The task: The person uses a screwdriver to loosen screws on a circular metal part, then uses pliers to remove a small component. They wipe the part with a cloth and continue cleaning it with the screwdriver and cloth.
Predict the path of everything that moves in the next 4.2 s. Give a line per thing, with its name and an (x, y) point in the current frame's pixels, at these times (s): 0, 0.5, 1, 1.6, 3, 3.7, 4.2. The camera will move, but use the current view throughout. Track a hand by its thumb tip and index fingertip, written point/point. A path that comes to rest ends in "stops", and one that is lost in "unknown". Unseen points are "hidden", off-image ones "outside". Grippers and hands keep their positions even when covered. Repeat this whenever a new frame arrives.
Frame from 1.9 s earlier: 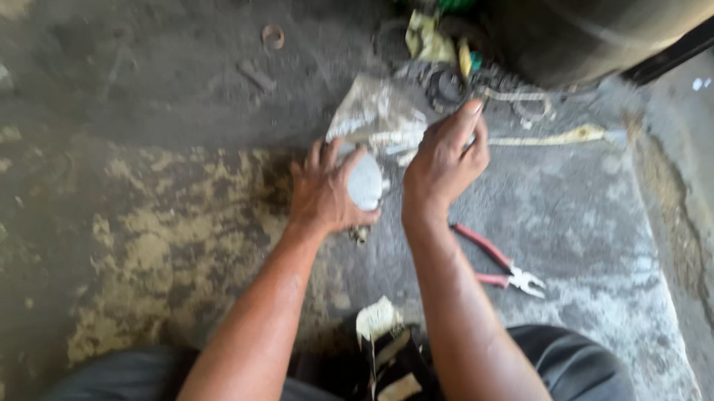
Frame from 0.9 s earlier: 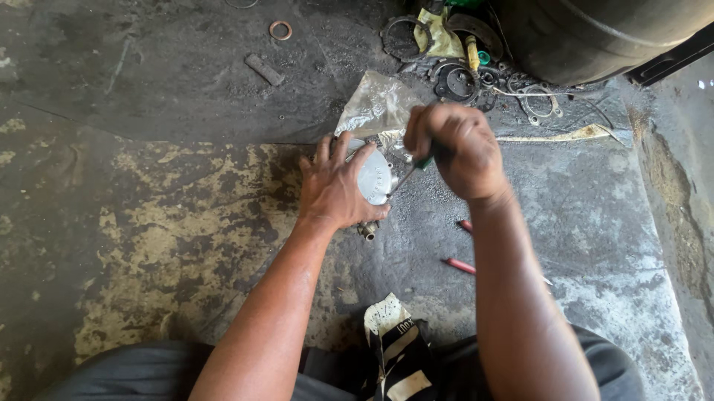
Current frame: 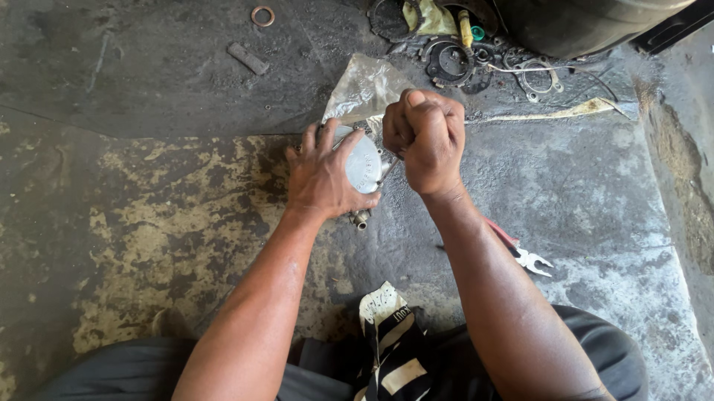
round silver metal regulator: (353, 163) (355, 163) (358, 165) (357, 164) (308, 120) (323, 130) (343, 152)
green-handled screwdriver: (394, 164) (394, 170) (397, 157) (399, 163) (461, 330) stops
black and cream striped cloth: (393, 343) (393, 343) (393, 343) (393, 343) (384, 350) (406, 177) (417, 148)
left hand: (375, 204)/(360, 132) (376, 204)/(358, 132) (378, 206)/(359, 130) (378, 204)/(361, 133) (236, 85)/(310, 59) (254, 97)/(324, 75) (275, 119)/(344, 102)
right hand: (418, 95)/(417, 136) (458, 78)/(431, 111) (416, 95)/(426, 137) (423, 100)/(423, 134) (364, 351)/(338, 344) (429, 158)/(420, 140) (430, 142)/(431, 147)

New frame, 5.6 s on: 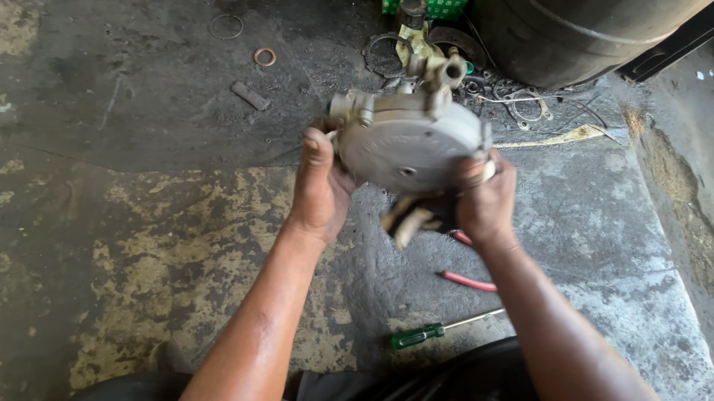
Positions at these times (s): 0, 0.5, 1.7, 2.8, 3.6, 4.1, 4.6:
round silver metal regulator: (411, 141) (361, 159) (313, 152) (282, 134) (278, 127) (286, 129) (288, 127)
red-handled pliers: (475, 270) (475, 270) (475, 270) (512, 236) (416, 191) (415, 174) (412, 176)
black and cream striped cloth: (422, 214) (420, 124) (362, 219) (338, 250) stops
left hand: (327, 149)/(349, 109) (326, 149)/(371, 137) (278, 122)/(286, 146) (212, 172)/(250, 122) (242, 150)/(257, 111) (235, 146)/(261, 106) (241, 149)/(260, 99)
right hand: (469, 168)/(455, 160) (400, 165)/(401, 128) (357, 253)/(345, 240) (524, 252)/(516, 235) (419, 196)/(427, 161) (426, 183)/(430, 154) (431, 186)/(432, 161)

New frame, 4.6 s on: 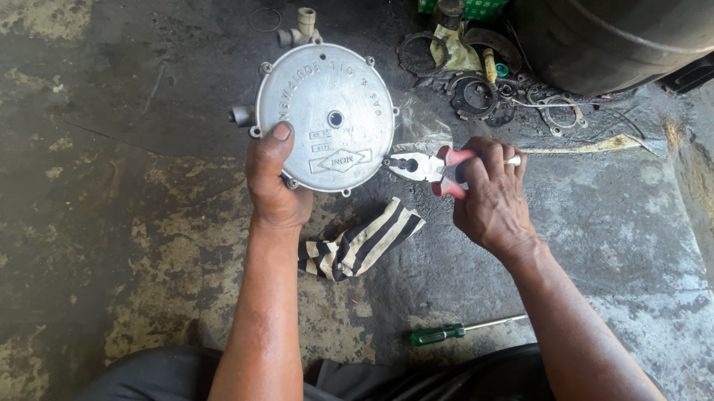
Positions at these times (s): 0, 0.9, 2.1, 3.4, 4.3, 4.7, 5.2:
round silver metal regulator: (325, 117) (329, 114) (336, 121) (361, 142) (363, 147) (363, 148) (346, 129)
red-handled pliers: (443, 170) (437, 168) (440, 168) (450, 182) (448, 186) (442, 198) (443, 170)
left hand: (281, 135)/(298, 90) (325, 149)/(297, 80) (334, 157)/(311, 91) (368, 185)/(338, 104) (367, 193)/(346, 108) (362, 201)/(355, 120) (360, 163)/(325, 108)
right hand: (457, 184)/(461, 159) (453, 187)/(465, 175) (458, 188)/(469, 186) (456, 219)/(441, 204) (456, 220)/(447, 206) (440, 231)/(427, 221) (448, 210)/(443, 174)

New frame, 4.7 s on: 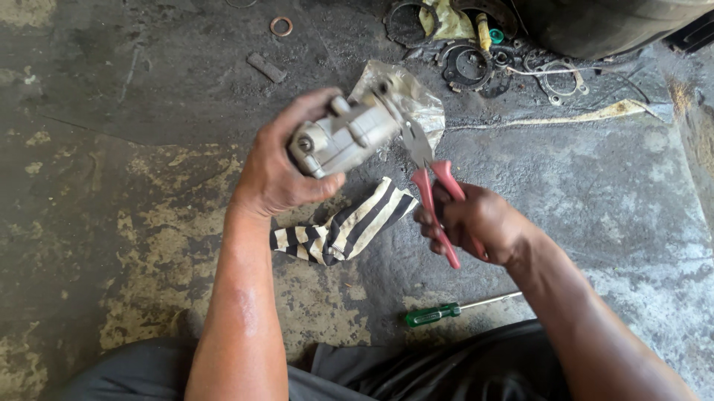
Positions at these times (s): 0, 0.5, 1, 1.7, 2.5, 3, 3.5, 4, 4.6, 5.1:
round silver metal regulator: (346, 131) (330, 111) (337, 114) (345, 124) (322, 109) (326, 98) (340, 103) (345, 103) (356, 95) (297, 119)
red-handled pliers: (433, 182) (431, 154) (431, 155) (429, 170) (405, 205) (380, 208) (385, 220) (382, 222) (383, 234) (412, 262)
left hand: (346, 189)/(338, 101) (346, 147)/(307, 89) (351, 152)/(312, 86) (347, 164)/(315, 87) (331, 134)/(287, 87) (342, 143)/(296, 79) (350, 147)/(306, 81) (353, 146)/(310, 84) (359, 144)/(323, 76) (266, 124)/(250, 97)
right hand: (434, 215)/(421, 204) (441, 194)/(435, 155) (435, 193)/(432, 156) (444, 202)/(437, 172) (417, 224)/(411, 204) (399, 243)/(391, 208) (380, 256)/(387, 225) (375, 263)/(385, 239) (377, 270)/(361, 264) (424, 282)/(423, 257)

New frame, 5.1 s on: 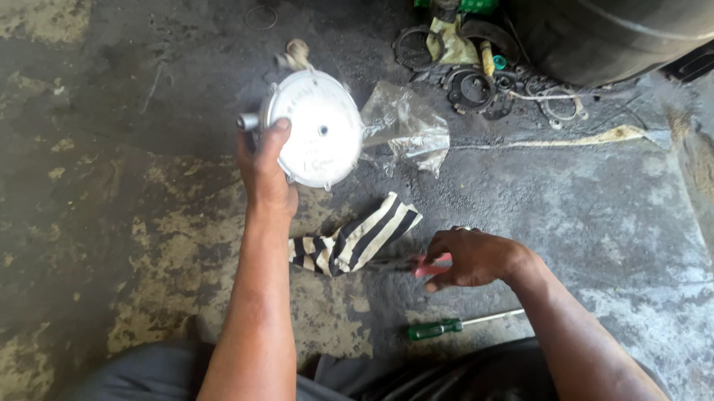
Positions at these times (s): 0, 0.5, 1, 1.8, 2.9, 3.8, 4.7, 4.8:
round silver metal regulator: (314, 128) (350, 146) (408, 154) (413, 177) (367, 185) (369, 192) (403, 173) (402, 181)
red-handled pliers: (422, 265) (409, 277) stops
black and cream striped cloth: (356, 238) (414, 202) (422, 169) (511, 153) (435, 156) (452, 179) (461, 158) (456, 167)
left hand: (286, 131)/(270, 107) (306, 132)/(316, 119) (369, 149)/(377, 147) (342, 154)/(382, 142) (322, 158)/(372, 122) (359, 174)/(377, 111) (380, 169)/(360, 120) (388, 174)/(370, 131)
right hand: (430, 289)/(429, 265) (439, 179)/(441, 160) (398, 208)/(401, 195) (503, 145)/(492, 133) (428, 201)/(411, 185) (464, 158)/(463, 144) (415, 202)/(447, 148) (410, 201)/(442, 165)

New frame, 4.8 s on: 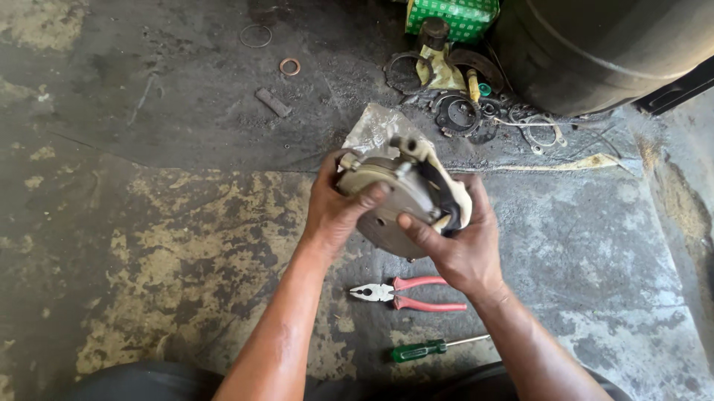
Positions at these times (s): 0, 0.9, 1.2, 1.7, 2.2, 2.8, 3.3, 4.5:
round silver metal regulator: (393, 203) (416, 196) (366, 196) (251, 192) (285, 183) (330, 186) (335, 185) (340, 186)
black and cream striped cloth: (446, 193) (477, 200) (426, 217) (346, 218) (358, 217) (354, 207) (369, 201) (385, 213)
left hand: (380, 197)/(362, 153) (427, 200)/(387, 150) (364, 201)/(334, 160) (256, 174)/(219, 139) (289, 172)/(247, 142) (313, 154)/(317, 156) (318, 153)/(320, 157) (309, 146)/(313, 148)
right hand: (400, 223)/(431, 188) (446, 207)/(474, 190) (401, 227)/(427, 202) (329, 242)/(329, 211) (349, 237)/(359, 217) (366, 234)/(354, 192) (383, 238)/(363, 189) (376, 230)/(394, 204)

